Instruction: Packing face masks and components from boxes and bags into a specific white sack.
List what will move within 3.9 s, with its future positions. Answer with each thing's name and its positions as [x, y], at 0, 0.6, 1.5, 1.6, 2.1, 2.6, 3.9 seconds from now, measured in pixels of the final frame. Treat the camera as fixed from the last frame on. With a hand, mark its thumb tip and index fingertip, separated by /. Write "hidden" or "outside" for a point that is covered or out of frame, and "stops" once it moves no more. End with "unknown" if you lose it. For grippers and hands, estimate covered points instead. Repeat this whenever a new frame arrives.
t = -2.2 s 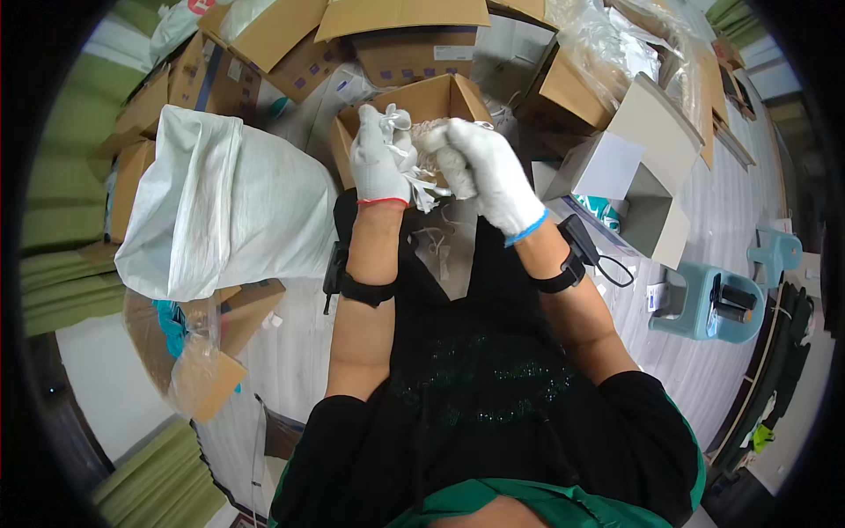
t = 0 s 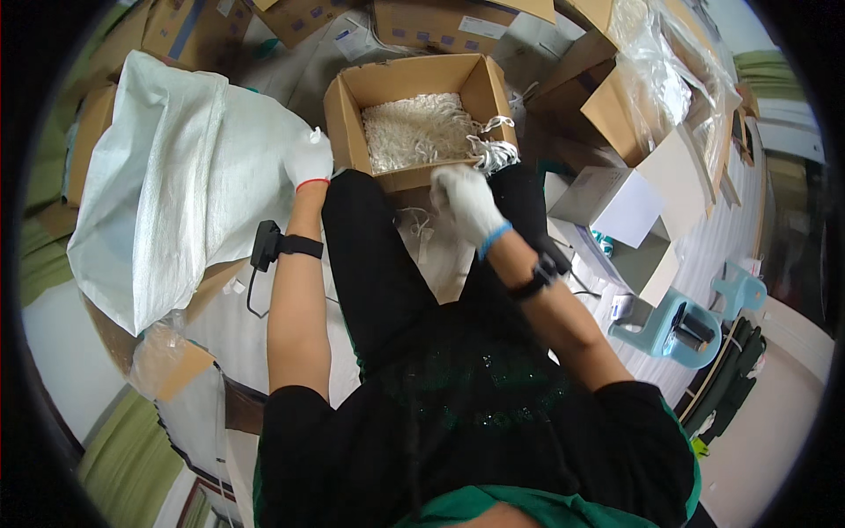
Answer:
bundle of white elastic straps: [314, 136] [492, 142] hidden hidden hidden hidden hidden
stack of teal face masks: hidden hidden [585, 233] [583, 231] [661, 244] [684, 248] [639, 188]
left hand: [325, 133]/[318, 139] [481, 109]/[498, 124] [477, 152]/[467, 132] [474, 159]/[465, 144] [557, 180]/[566, 155] [642, 181]/[634, 165] [612, 176]/[617, 154]
right hand: [433, 181]/[430, 184] [559, 249]/[545, 243] [589, 227]/[595, 226] [586, 226]/[591, 225] [674, 257]/[674, 256] [704, 254]/[697, 253] [646, 247]/[648, 248]

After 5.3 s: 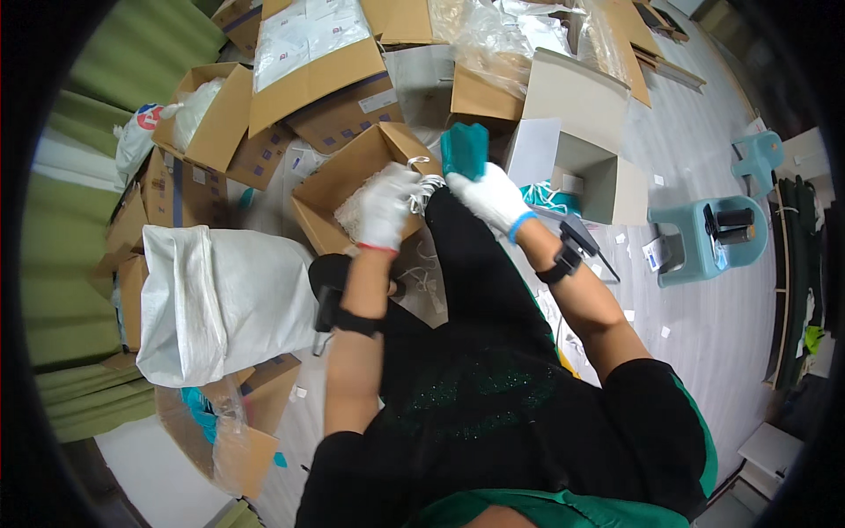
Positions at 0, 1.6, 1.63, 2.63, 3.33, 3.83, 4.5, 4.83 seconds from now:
stack of teal face masks: [463, 150] [403, 192] [381, 175] hidden hidden hidden hidden hidden
bundle of white elastic straps: hidden hidden hidden [334, 223] [362, 202] [378, 200] [385, 209] [391, 230]
left hand: [399, 176]/[408, 175] [314, 200]/[332, 207] [314, 199]/[331, 207] [256, 209]/[279, 206] [292, 199]/[309, 212] [328, 195]/[326, 190] [388, 210]/[395, 215] [392, 216]/[403, 228]
right hand: [458, 178]/[459, 188] [388, 226]/[383, 220] [373, 214]/[370, 208] [353, 178]/[321, 224] [386, 179]/[383, 179] [370, 194]/[370, 194] [397, 170]/[390, 182] [390, 200]/[389, 203]

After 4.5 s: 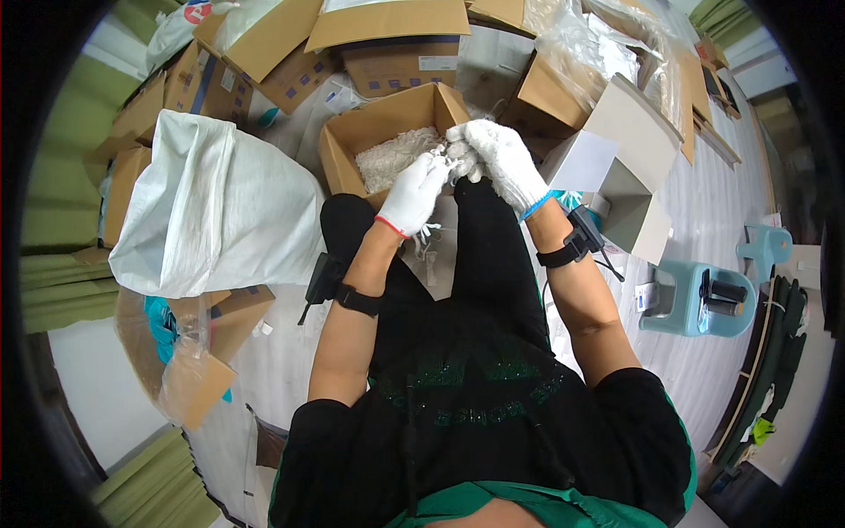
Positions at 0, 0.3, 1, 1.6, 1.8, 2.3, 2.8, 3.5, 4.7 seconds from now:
bundle of white elastic straps: [438, 164] [440, 186] [434, 203] [442, 175] [438, 194] [434, 195] [421, 206] [399, 137] [361, 173]
left hand: [441, 166]/[444, 173] [445, 173]/[449, 188] [434, 159]/[436, 185] [440, 166]/[427, 183] [430, 180]/[419, 195] [426, 165]/[438, 182] [408, 154]/[398, 172] [368, 111]/[363, 131] [335, 148]/[339, 146]
right hand: [468, 129]/[454, 139] [454, 155]/[450, 158] [447, 167]/[455, 181] [449, 169]/[454, 186] [450, 187]/[456, 206] [448, 178]/[445, 198] [432, 177]/[442, 192] [426, 107]/[432, 130] [399, 185]/[407, 203]

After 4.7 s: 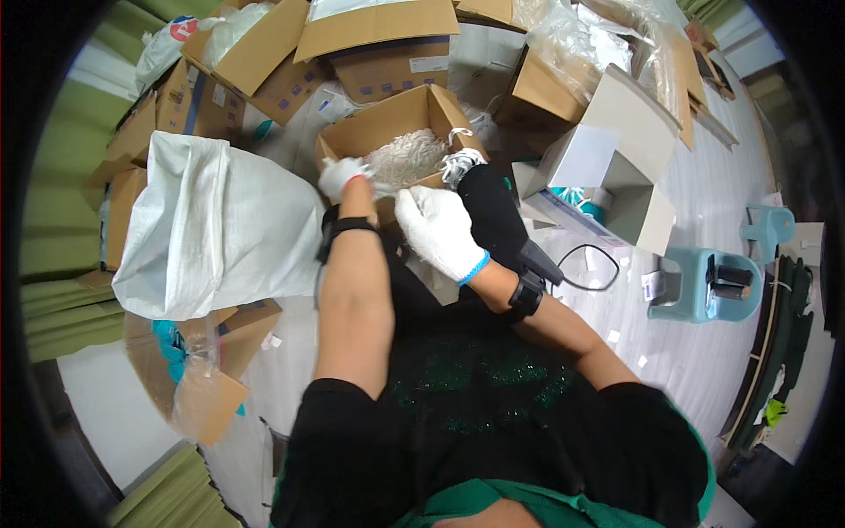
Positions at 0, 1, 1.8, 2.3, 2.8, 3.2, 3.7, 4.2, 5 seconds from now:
bundle of white elastic straps: [370, 174] [389, 201] [390, 199] [398, 206] [405, 207] [416, 188] [421, 212] [329, 174] [464, 155]
left hand: [343, 150]/[346, 148] [376, 173]/[380, 175] [357, 157]/[369, 168] [371, 161]/[393, 167] [382, 177]/[405, 180] [416, 181]/[411, 202] [397, 176]/[400, 195] [308, 161]/[321, 166] [450, 140]/[457, 146]
right hand: [408, 189]/[416, 206] [389, 216]/[401, 228] [392, 174]/[402, 176] [395, 196]/[400, 179] [401, 207]/[405, 195] [425, 190]/[430, 182] [423, 201]/[419, 207] [424, 163]/[426, 174] [627, 203]/[621, 203]

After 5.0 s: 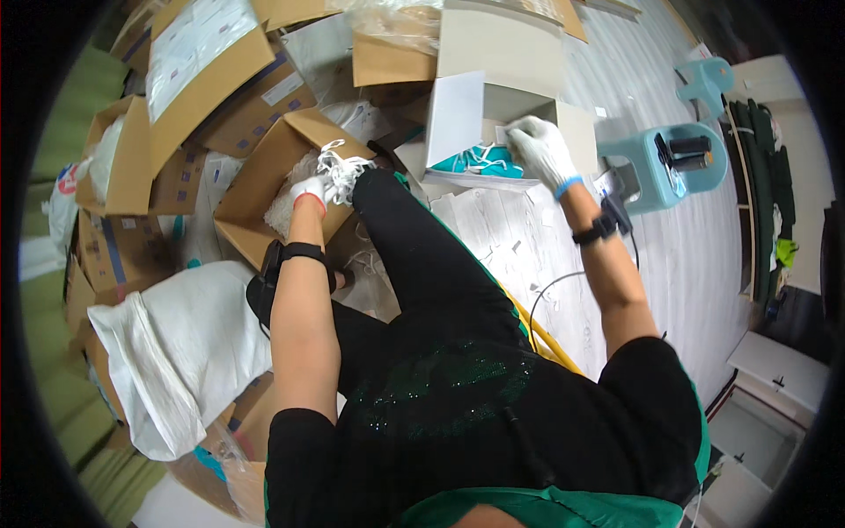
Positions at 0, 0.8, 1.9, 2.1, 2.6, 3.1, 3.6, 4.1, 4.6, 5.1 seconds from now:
stack of teal face masks: hidden [473, 100] [412, 134] [368, 172] [347, 142] [340, 152] [333, 146] [338, 155] [364, 185] [373, 171]
left hand: [314, 166]/[325, 167] [324, 195]/[317, 187] [266, 149]/[253, 145] [296, 150]/[292, 137] [373, 188]/[341, 148] [304, 170]/[302, 149] [303, 154]/[305, 148] [301, 151]/[317, 148] [308, 162]/[325, 161] [254, 198]/[279, 192]
right hand: [513, 134]/[508, 136] [486, 108]/[491, 103] [443, 97]/[448, 126] [408, 115]/[426, 150] [368, 106]/[376, 135] [374, 112]/[383, 100] [345, 161]/[343, 161] [331, 197]/[322, 177] [347, 234]/[341, 203] [357, 211]/[375, 214]

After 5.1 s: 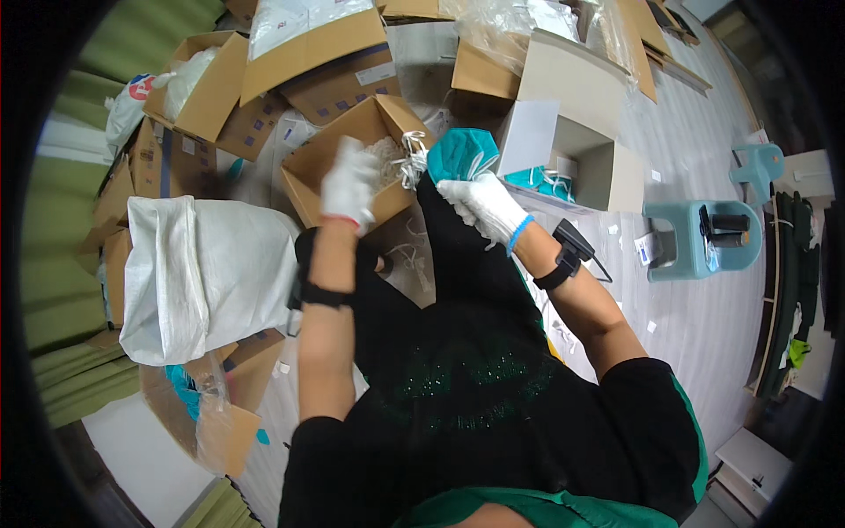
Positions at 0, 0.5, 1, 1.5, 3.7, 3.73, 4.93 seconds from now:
stack of teal face masks: [462, 156] [395, 145] [430, 173] [450, 236] hidden hidden hidden
bundle of white elastic straps: hidden hidden hidden [356, 195] [341, 191] [342, 190] [371, 187]
left hand: [349, 145]/[371, 150] [403, 169]/[413, 178] [395, 155]/[412, 156] [349, 180]/[353, 182] [275, 189]/[288, 188] [277, 190]/[289, 188] [367, 190]/[375, 192]
right hand: [439, 185]/[452, 194] [445, 187]/[457, 173] [417, 192]/[408, 169] [433, 249]/[418, 234] [382, 163]/[377, 159] [382, 163]/[377, 158] [382, 157]/[376, 174]

